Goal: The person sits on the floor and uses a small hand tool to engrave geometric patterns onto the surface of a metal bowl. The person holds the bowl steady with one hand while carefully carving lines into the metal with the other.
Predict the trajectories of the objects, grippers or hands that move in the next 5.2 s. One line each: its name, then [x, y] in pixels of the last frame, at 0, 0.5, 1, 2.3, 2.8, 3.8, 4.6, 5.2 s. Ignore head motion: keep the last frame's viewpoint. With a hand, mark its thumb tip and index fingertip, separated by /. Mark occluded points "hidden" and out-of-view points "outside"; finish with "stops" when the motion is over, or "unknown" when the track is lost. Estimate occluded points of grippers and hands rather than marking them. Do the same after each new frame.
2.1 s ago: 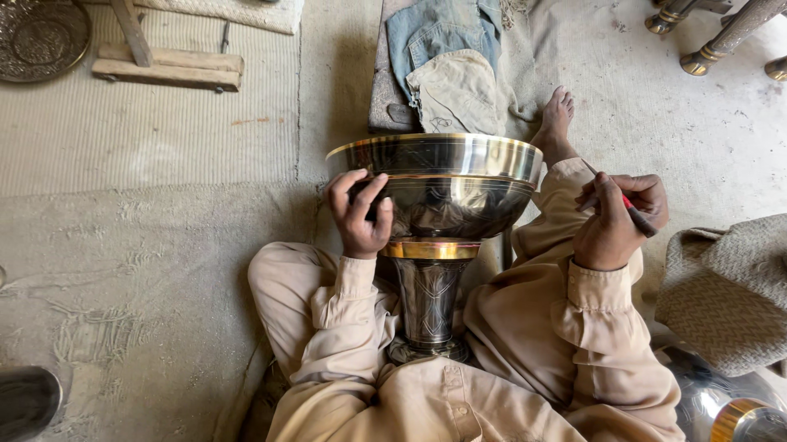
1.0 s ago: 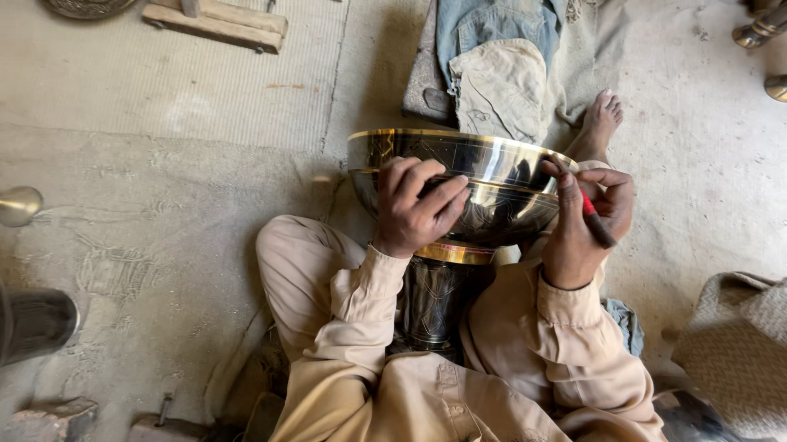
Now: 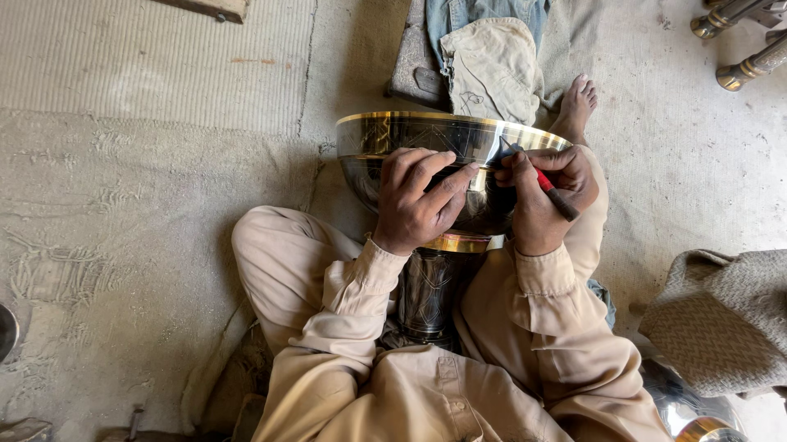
red-handled engraving tool: [542, 182] [532, 184] [514, 194] [554, 163] [556, 150] [569, 167] [578, 187] [558, 172]
right hand: [525, 152]/[532, 161] [509, 160]/[517, 169] [488, 174]/[497, 179] [522, 149]/[535, 146] [521, 144]/[535, 135] [536, 160]/[546, 156] [547, 178]/[557, 177] [525, 160]/[538, 159]

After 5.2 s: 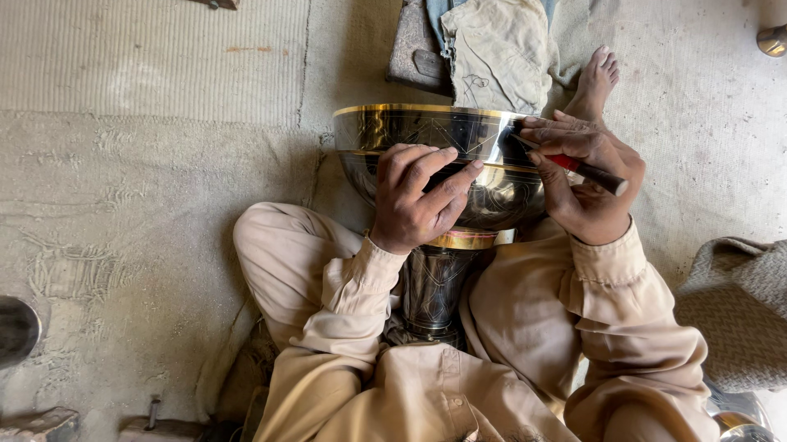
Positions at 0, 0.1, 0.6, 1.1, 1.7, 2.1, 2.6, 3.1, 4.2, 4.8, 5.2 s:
red-handled engraving tool: [569, 162] [570, 160] [573, 149] [576, 152] [581, 161] [582, 167] [588, 175] [568, 189] [542, 180] [528, 186] [514, 195]
right hand: [532, 149]/[547, 148] [532, 147]/[547, 148] [536, 142]/[554, 146] [537, 143]/[554, 148] [544, 149]/[558, 149] [546, 157]/[561, 158] [554, 163]/[568, 163] [534, 171]/[544, 171] [517, 157]/[523, 162] [503, 164]/[510, 168] [488, 174]/[499, 180]

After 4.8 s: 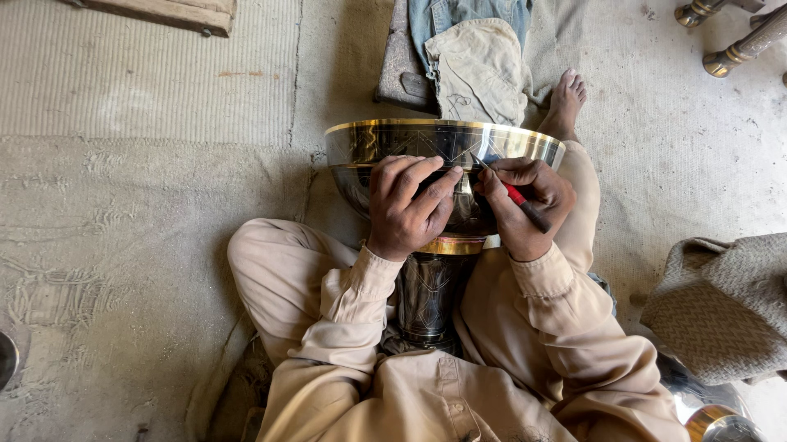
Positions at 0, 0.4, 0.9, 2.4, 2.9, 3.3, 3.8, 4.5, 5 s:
black and gold metal pedestal bowl: [441, 214] [442, 213] [442, 213] [425, 199] [438, 203] [449, 211] [439, 206] [430, 211] [434, 218]
red-handled engraving tool: [513, 194] [500, 203] [531, 205] [552, 126] [532, 139] [567, 141] [657, 262] hidden hidden
left hand: [448, 184]/[458, 168] [446, 183]/[457, 166] [442, 183]/[455, 167] [355, 212]/[366, 209] [383, 213]/[400, 208] [408, 160]/[387, 131] [425, 134]/[418, 99] [413, 128]/[419, 93] [421, 139]/[423, 106]
right hand: [488, 174]/[496, 178] [476, 184]/[486, 189] [505, 181]/[512, 187] [506, 86]/[499, 102] [498, 101]/[512, 122] [541, 114]/[530, 105] [651, 222]/[645, 217] [582, 242]/[580, 242] [581, 295]/[584, 293]

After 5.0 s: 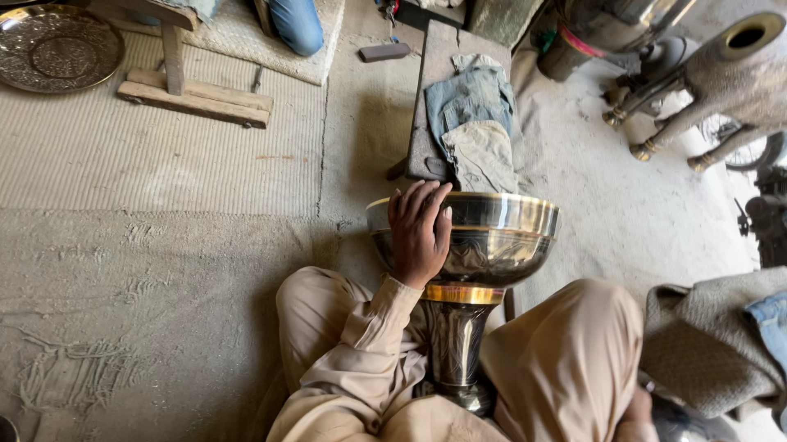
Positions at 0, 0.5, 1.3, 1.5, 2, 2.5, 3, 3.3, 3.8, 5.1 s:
black and gold metal pedestal bowl: [462, 270] [465, 264] [479, 267] [479, 267] [476, 270] stops
red-handled engraving tool: hidden [595, 302] [574, 255] [561, 259] [546, 261] [541, 253] [537, 256] [533, 258] [522, 264] [557, 243]
left hand: [448, 206]/[448, 180] [449, 216]/[433, 184] [491, 229]/[492, 217] [487, 247]/[494, 229] [477, 248]/[481, 235] [472, 248]/[478, 236] stops
right hand: [583, 340]/[585, 337] [585, 265]/[585, 260] [561, 238]/[558, 238] [552, 249]/[551, 252] [529, 243]/[534, 246] [526, 232]/[531, 241] [520, 237]/[525, 246] [516, 238]/[523, 251] [499, 244]/[515, 256] [544, 229]/[550, 224]

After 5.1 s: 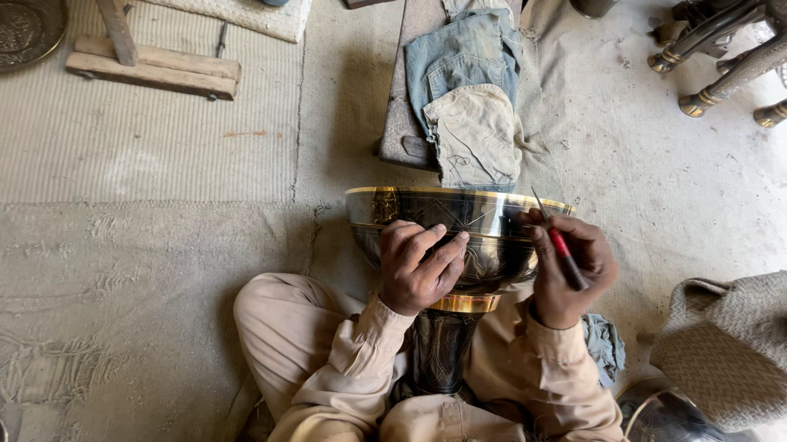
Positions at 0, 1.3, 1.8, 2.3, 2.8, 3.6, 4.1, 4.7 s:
red-handled engraving tool: [558, 243] [558, 223] [569, 231] [576, 241] [564, 240] [557, 220] [565, 228] [575, 246]
right hand: [544, 225]/[552, 220] [530, 216]/[536, 209] [542, 227]/[546, 218] [551, 239]/[555, 232] [534, 233]/[545, 229] [529, 217]/[539, 210] [536, 224]/[544, 219] [548, 241]/[557, 239]

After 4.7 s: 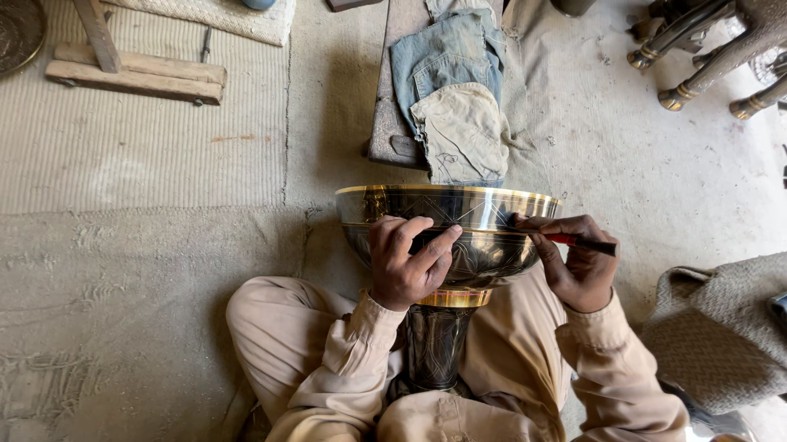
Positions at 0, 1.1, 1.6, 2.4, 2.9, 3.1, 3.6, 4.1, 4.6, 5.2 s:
black and gold metal pedestal bowl: [445, 269] [446, 269] [445, 269] [447, 269] [445, 267] [442, 262] [425, 254] [428, 250] [445, 254] [452, 257]
red-handled engraving tool: [563, 238] [522, 256] [513, 259] [507, 267] [572, 212] [550, 219] [552, 207] [562, 200] [567, 209] [535, 231]
left hand: [444, 243]/[457, 227] [443, 245]/[454, 231] [443, 245]/[453, 229] [443, 245]/[455, 230] [411, 229]/[414, 217] [375, 256]/[349, 230] [366, 249]/[384, 235] [390, 252]/[398, 242] [362, 243]/[344, 226] [442, 216]/[438, 215]
right hand: [537, 234]/[545, 232] [504, 229]/[508, 237] [491, 235]/[499, 246] [487, 244]/[497, 257] [578, 167]/[560, 167] [548, 169]/[513, 177] [553, 151]/[527, 166] [563, 139]/[532, 156] [571, 151]/[562, 160] [517, 210]/[523, 216]

